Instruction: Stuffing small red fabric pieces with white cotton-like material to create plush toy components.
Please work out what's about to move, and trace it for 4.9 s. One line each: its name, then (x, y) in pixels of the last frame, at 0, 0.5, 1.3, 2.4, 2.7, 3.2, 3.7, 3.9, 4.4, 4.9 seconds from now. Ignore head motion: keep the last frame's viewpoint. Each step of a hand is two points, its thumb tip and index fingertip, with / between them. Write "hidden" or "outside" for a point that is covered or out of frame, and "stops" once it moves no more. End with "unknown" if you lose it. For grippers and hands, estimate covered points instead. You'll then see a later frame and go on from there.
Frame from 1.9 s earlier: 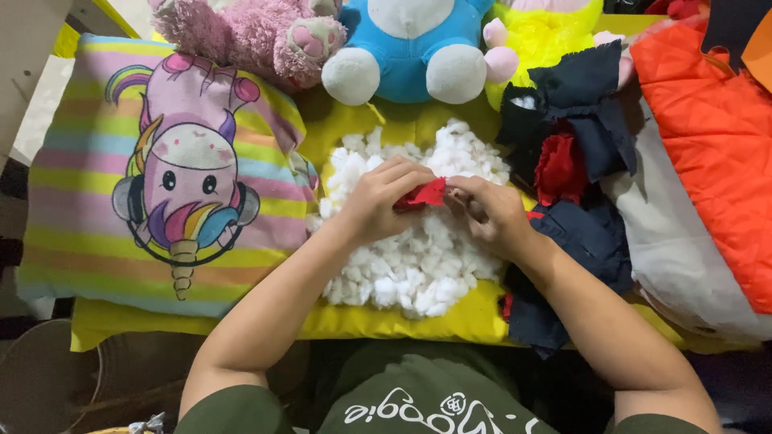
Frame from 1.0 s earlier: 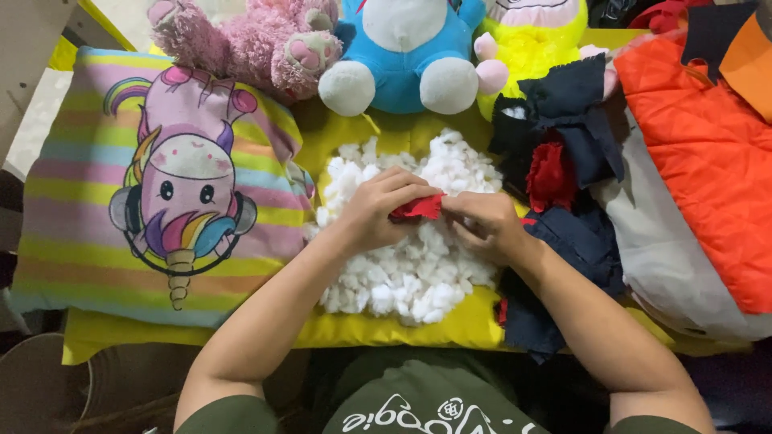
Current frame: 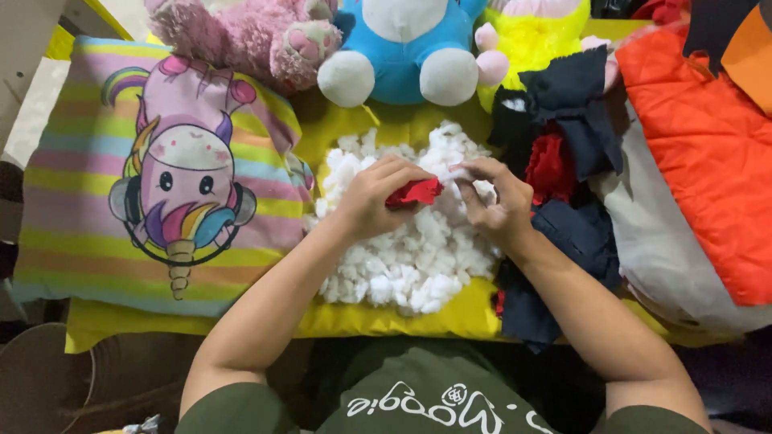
left hand: (426, 197)/(432, 179) (429, 200)/(434, 181) (427, 205)/(435, 185) (420, 197)/(436, 185) (423, 198)/(435, 185) (431, 197)/(436, 180) (430, 194)/(439, 184) (431, 191)/(434, 174) (429, 200)/(438, 190) (415, 177)/(421, 171)
right hand: (460, 176)/(464, 167) (451, 187)/(451, 179) (449, 191)/(448, 184) (449, 192)/(443, 192) (445, 192)/(440, 190) (432, 209)/(436, 196) (428, 209)/(434, 199) (427, 203)/(437, 197) (427, 226)/(428, 202) (448, 194)/(455, 185)

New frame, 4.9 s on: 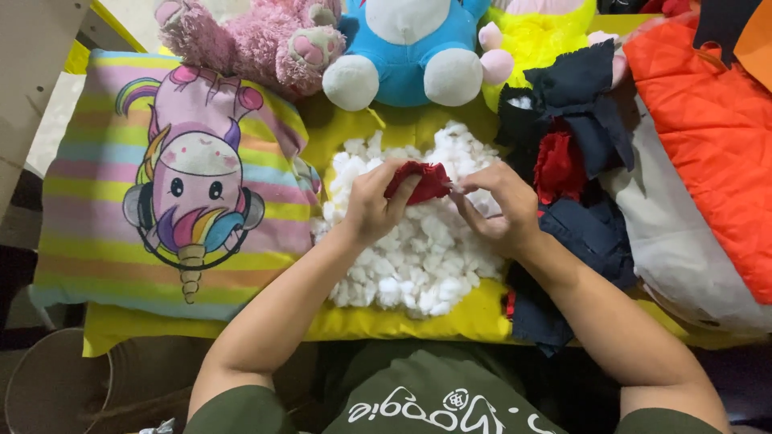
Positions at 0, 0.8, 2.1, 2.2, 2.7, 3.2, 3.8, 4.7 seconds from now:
small red fabric pouch: (421, 182) (428, 191) (430, 191) (432, 191) (401, 168) (405, 179) (428, 192) (428, 192)
left hand: (417, 174)/(423, 167) (429, 185)/(437, 177) (430, 185)/(437, 177) (430, 185)/(438, 178) (395, 159)/(400, 152) (382, 162)/(408, 153) (432, 184)/(435, 169) (434, 188)/(432, 160)
right hand: (451, 190)/(458, 181) (453, 186)/(450, 184) (437, 203)/(440, 185) (436, 202)/(443, 183) (460, 175)/(462, 160) (468, 166)/(465, 165) (463, 177)/(463, 170) (457, 172)/(458, 177)

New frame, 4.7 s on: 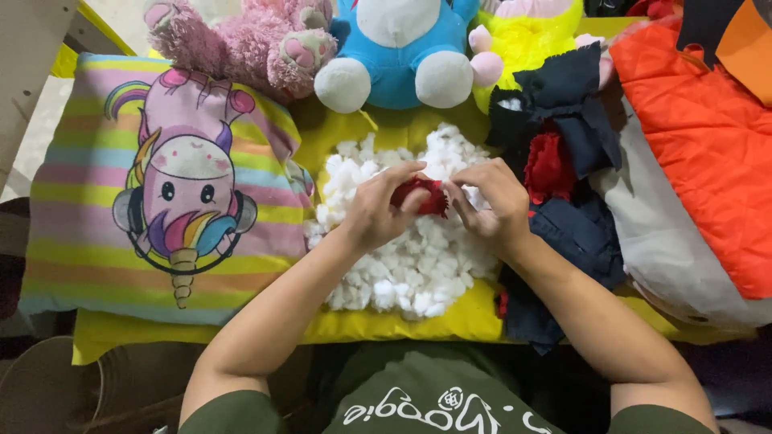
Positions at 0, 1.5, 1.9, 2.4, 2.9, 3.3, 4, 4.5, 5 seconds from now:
left hand: (427, 193)/(425, 165) (420, 183)/(420, 182) (416, 189)/(422, 189) stops
right hand: (449, 177)/(450, 182) (455, 182)/(456, 182) (450, 184)/(448, 182) (448, 191)/(447, 188) (438, 203)/(436, 198) (439, 208)/(433, 196) (438, 204)/(436, 190) (444, 202)/(459, 197) (442, 200)/(441, 194)

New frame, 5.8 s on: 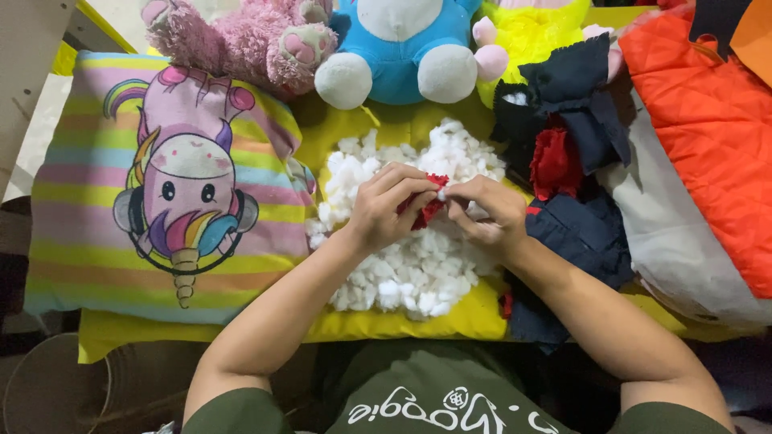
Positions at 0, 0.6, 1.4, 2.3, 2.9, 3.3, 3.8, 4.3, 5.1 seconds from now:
left hand: (433, 184)/(433, 188) (429, 181)/(434, 183) (429, 182)/(435, 174) (423, 175)/(430, 180) (429, 178)/(435, 180) (424, 175)/(433, 172) (423, 173)/(426, 171) (429, 182)/(431, 184) (454, 219)/(446, 173)
right hand: (443, 193)/(443, 192) (446, 205)/(435, 192) (459, 183)/(455, 170) (448, 195)/(437, 184) (448, 220)/(429, 187) (454, 193)/(452, 173) (451, 181)/(455, 171) (443, 188)/(443, 187) (446, 204)/(447, 192)

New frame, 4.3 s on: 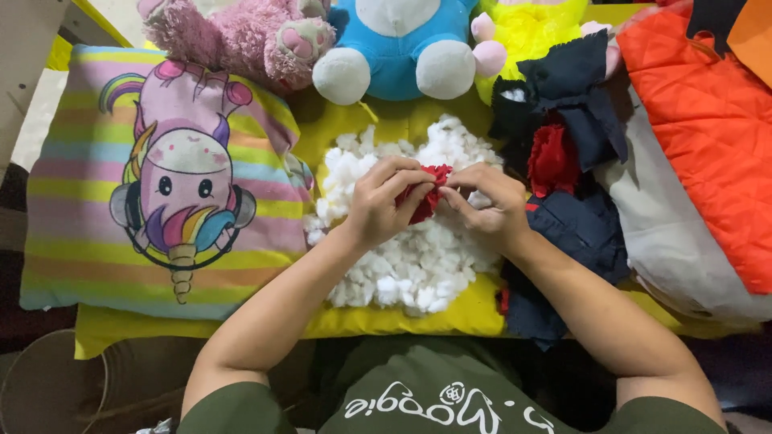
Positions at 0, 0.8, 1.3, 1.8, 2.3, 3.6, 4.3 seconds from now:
small red fabric pouch: (426, 193) (431, 193) (392, 154) (390, 157) (354, 129) (407, 115) (396, 134)
left hand: (429, 178)/(430, 180) (453, 215)/(445, 169) (401, 158)/(397, 155) (403, 161)/(394, 154) (368, 125)/(357, 113) (411, 121)/(408, 107) (394, 137)/(395, 128)
right hand: (442, 184)/(443, 183) (445, 200)/(446, 188) (453, 168)/(454, 157) (454, 174)/(446, 175) (458, 189)/(451, 174) (414, 165)/(410, 156) (395, 172)/(392, 185)

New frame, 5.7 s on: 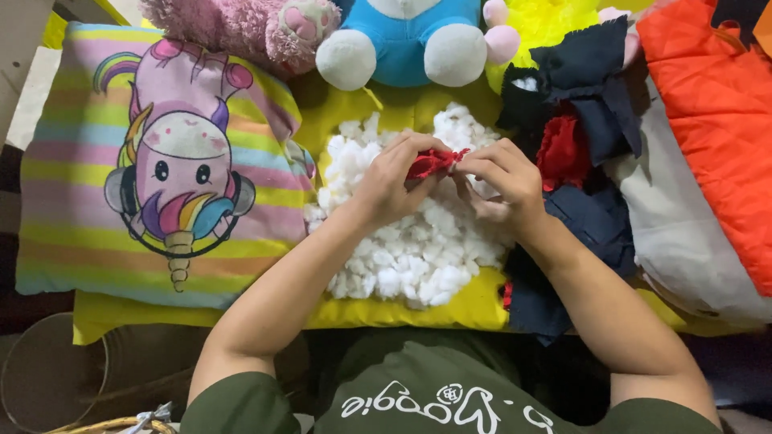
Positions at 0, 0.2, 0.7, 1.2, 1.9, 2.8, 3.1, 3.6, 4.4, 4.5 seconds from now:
left hand: (444, 168)/(443, 150) (445, 169)/(444, 153) (444, 167)/(450, 158) (428, 161)/(441, 150) (438, 159)/(432, 152) (440, 163)/(438, 159) (440, 163)/(437, 161) (451, 168)/(451, 161) (442, 159)/(438, 155) (442, 161)/(438, 155)
right hand: (455, 163)/(452, 167) (458, 163)/(453, 167) (454, 168)/(449, 166) (454, 164)/(453, 161) (452, 160)/(452, 146) (453, 165)/(451, 160) (456, 170)/(448, 160) (459, 168)/(456, 164) (452, 176)/(443, 159) (452, 177)/(446, 158)

